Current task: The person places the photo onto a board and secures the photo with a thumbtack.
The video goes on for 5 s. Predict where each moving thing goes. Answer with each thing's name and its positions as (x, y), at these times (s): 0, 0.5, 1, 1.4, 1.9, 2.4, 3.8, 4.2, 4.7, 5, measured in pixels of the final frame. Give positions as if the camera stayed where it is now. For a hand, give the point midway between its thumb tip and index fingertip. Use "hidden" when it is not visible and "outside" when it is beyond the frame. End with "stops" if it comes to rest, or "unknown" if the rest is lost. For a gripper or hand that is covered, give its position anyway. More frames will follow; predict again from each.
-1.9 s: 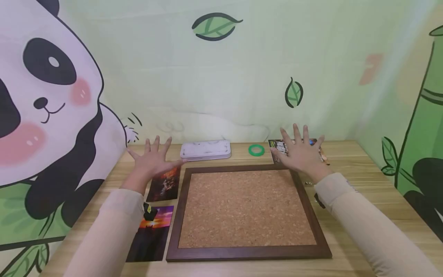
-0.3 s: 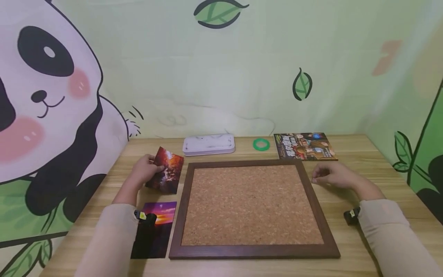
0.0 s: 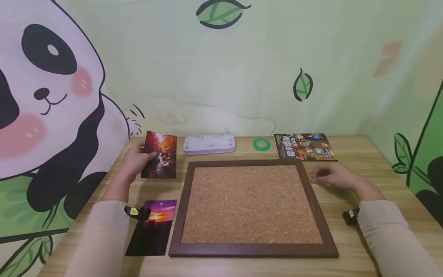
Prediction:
red autumn forest photo: (160, 155) (183, 162) (209, 176) (212, 187) (212, 190) (213, 192) (214, 195) (214, 196) stops
small metal thumbtack: (313, 181) (313, 181) (304, 162) (236, 152) (211, 157) (209, 162) (214, 175) stops
left hand: (157, 149) (175, 148) (197, 160) (201, 168) (202, 171) (203, 175) stops
right hand: (303, 176) (302, 177) (294, 161) (233, 151) (209, 158) (206, 163) (211, 173) stops

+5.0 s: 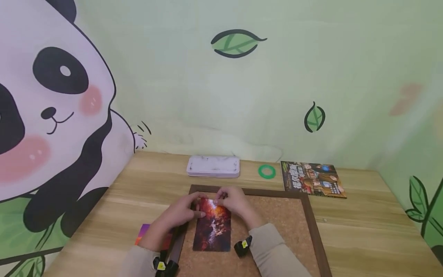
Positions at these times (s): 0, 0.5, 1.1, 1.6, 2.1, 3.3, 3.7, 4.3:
purple sunset photo: (162, 242) (162, 242) (162, 242) (162, 242) (162, 242) (162, 242) (162, 242) (151, 260)
left hand: (207, 200) (207, 199) (206, 198) (206, 198) (206, 199) (202, 195) (157, 207) (157, 214)

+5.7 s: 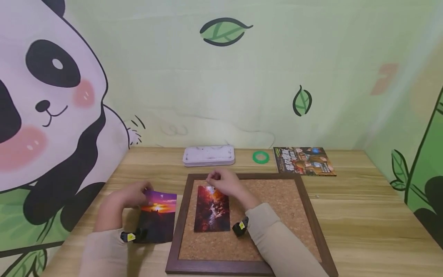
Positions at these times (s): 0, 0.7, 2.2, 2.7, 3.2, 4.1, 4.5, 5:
purple sunset photo: (156, 217) (157, 190) (255, 204) stops
left hand: (155, 194) (148, 169) (236, 184) stops
right hand: (207, 177) (254, 153) (310, 185) (309, 186) stops

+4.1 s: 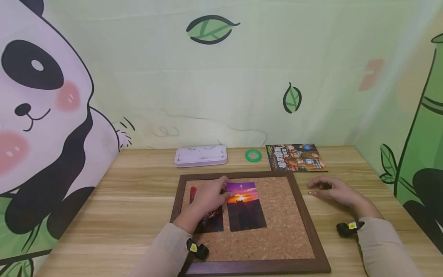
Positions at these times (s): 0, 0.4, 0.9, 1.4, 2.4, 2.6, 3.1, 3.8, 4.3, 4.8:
small metal thumbtack: (309, 192) (309, 192) (309, 192) (309, 192) (309, 191) (309, 188) (307, 181) (236, 177) (243, 186) (243, 187)
right hand: (301, 185) (300, 185) (300, 186) (300, 186) (299, 186) (299, 182) (297, 178) (233, 174) (238, 182) (239, 184)

